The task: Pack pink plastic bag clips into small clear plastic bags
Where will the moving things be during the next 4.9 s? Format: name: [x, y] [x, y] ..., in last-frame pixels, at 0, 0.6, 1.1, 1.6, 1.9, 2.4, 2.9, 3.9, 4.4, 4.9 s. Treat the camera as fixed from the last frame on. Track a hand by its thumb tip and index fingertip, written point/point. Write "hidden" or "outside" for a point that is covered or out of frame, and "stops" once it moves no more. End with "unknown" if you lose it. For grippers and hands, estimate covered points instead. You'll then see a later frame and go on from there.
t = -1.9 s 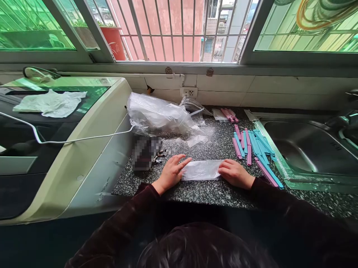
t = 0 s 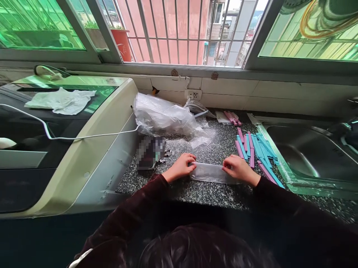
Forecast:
folded clear plastic bag: [210, 173] [205, 168] [208, 159] [200, 165] [200, 169] [199, 167] [198, 164] [195, 166] [194, 171] [197, 174]
pink bag clip: [241, 135] [241, 135] [241, 135] [241, 135] [241, 134] [239, 129] [209, 154] [201, 152] stops
left hand: [195, 166]/[196, 165] [199, 148]/[198, 149] [207, 145]/[206, 144] [202, 149]/[200, 153] [201, 152]/[199, 156] [199, 150]/[199, 155] [197, 147]/[195, 151] [195, 144]/[192, 150] [201, 153]/[202, 151] [199, 149]/[202, 152]
right hand: [222, 167]/[225, 169] [217, 175]/[216, 173] [206, 159]/[208, 162] [248, 152]/[247, 153] [240, 130]/[243, 132] [234, 122]/[238, 125] [206, 148]/[211, 153] [203, 157]/[206, 153] [209, 153]/[208, 153] [209, 154]/[208, 153]

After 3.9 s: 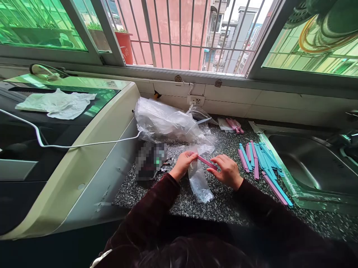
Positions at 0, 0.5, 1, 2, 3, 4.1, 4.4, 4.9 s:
folded clear plastic bag: [199, 177] [198, 182] [202, 186] [202, 189] [202, 189] [200, 186] stops
left hand: [200, 153]/[195, 159] [206, 164]/[206, 160] [204, 159]/[206, 162] [196, 151]/[203, 167] [193, 149]/[202, 165] [192, 147]/[201, 162] [192, 147]/[199, 161] [190, 147]/[198, 160]
right hand: [207, 167]/[210, 162] [214, 163]/[212, 163] stops

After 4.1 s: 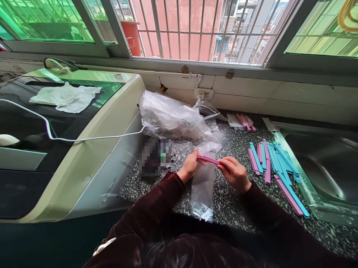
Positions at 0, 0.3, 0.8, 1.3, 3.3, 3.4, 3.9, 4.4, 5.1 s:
pink bag clip: [209, 159] [209, 159] [209, 159] [210, 159] [222, 161] stops
left hand: [197, 145]/[206, 161] [197, 144]/[203, 160] [195, 144]/[202, 158] [194, 145]/[201, 158] [190, 145]/[196, 155] [190, 145]/[196, 155] unknown
right hand: [220, 165]/[216, 162] [220, 165]/[217, 162] [221, 165]/[218, 161] [222, 164]/[219, 160] [224, 164]/[224, 162] [224, 164]/[224, 162] [224, 165]/[224, 162] [224, 165]/[224, 163] [219, 166]/[220, 162]

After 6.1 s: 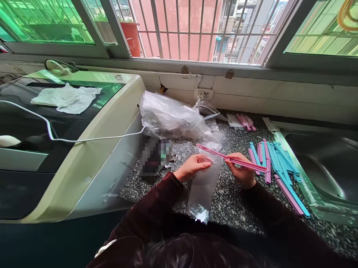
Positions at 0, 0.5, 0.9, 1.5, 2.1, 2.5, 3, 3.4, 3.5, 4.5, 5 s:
pink bag clip: [228, 158] [223, 162] [221, 162] [219, 161] [215, 161] [213, 159] [210, 158] stops
left hand: [212, 165]/[212, 162] [211, 162]/[213, 158] [209, 157]/[205, 161] [208, 157]/[205, 159] [210, 157]/[204, 161] [210, 157]/[204, 161] [209, 158]/[207, 160] [209, 157]/[208, 159] [208, 156]/[207, 159] [207, 162]/[208, 161] [209, 158]/[209, 160]
right hand: [226, 160]/[227, 158] [223, 164]/[223, 162] [222, 164]/[222, 163] [226, 165]/[225, 161] [224, 166]/[221, 161] [222, 166]/[219, 160] [221, 165]/[217, 160] stops

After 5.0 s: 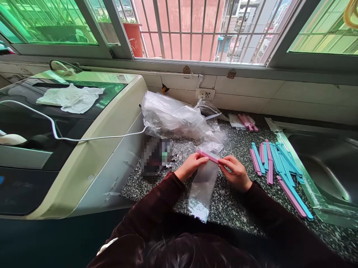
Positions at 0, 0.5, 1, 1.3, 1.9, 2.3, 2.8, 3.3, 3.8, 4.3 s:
folded clear plastic bag: [204, 186] [202, 189] [205, 190] [208, 183] [214, 178] [208, 189] [208, 181] [209, 180] [218, 169] [242, 130]
pink bag clip: [209, 157] [210, 160] [212, 161] [213, 157] [220, 152] [211, 159] [209, 154] [210, 156] [224, 147] [260, 117]
left hand: [210, 158]/[210, 160] [209, 155]/[204, 162] [211, 157]/[207, 163] [213, 161]/[213, 165] [216, 168]/[215, 177] [213, 159]/[209, 161] [208, 155]/[207, 155] [209, 156]/[209, 154] [224, 166]/[225, 164] [237, 132]/[235, 132]
right hand: [221, 164]/[216, 160] [220, 165]/[220, 158] [219, 165]/[219, 167] [223, 163]/[223, 165] [231, 157]/[231, 160] [220, 163]/[221, 165] [214, 170]/[216, 174] [225, 162]/[226, 155] [236, 153]/[233, 150] [265, 125]/[264, 126]

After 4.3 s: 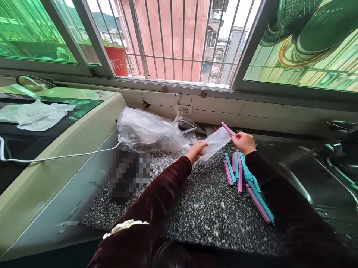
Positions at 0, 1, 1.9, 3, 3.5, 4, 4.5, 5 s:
folded clear plastic bag: [215, 142] [216, 134] hidden hidden [218, 137] stops
crinkled clear plastic bag: [187, 126] [187, 126] [187, 120] [214, 157] [189, 186] [181, 198] [187, 201] [197, 210]
left hand: [210, 145]/[208, 144] [200, 125]/[199, 125] [176, 119]/[177, 116] [188, 170]/[188, 169] [173, 218]/[177, 220] [167, 244]/[172, 242] [185, 250]/[185, 250] [192, 199]/[197, 191]
right hand: [233, 137]/[234, 138] [226, 128]/[227, 132] [199, 117]/[199, 118] [226, 178]/[225, 179] [213, 198]/[212, 198] [212, 172]/[213, 172] [216, 172]/[217, 172] [225, 172]/[223, 170]

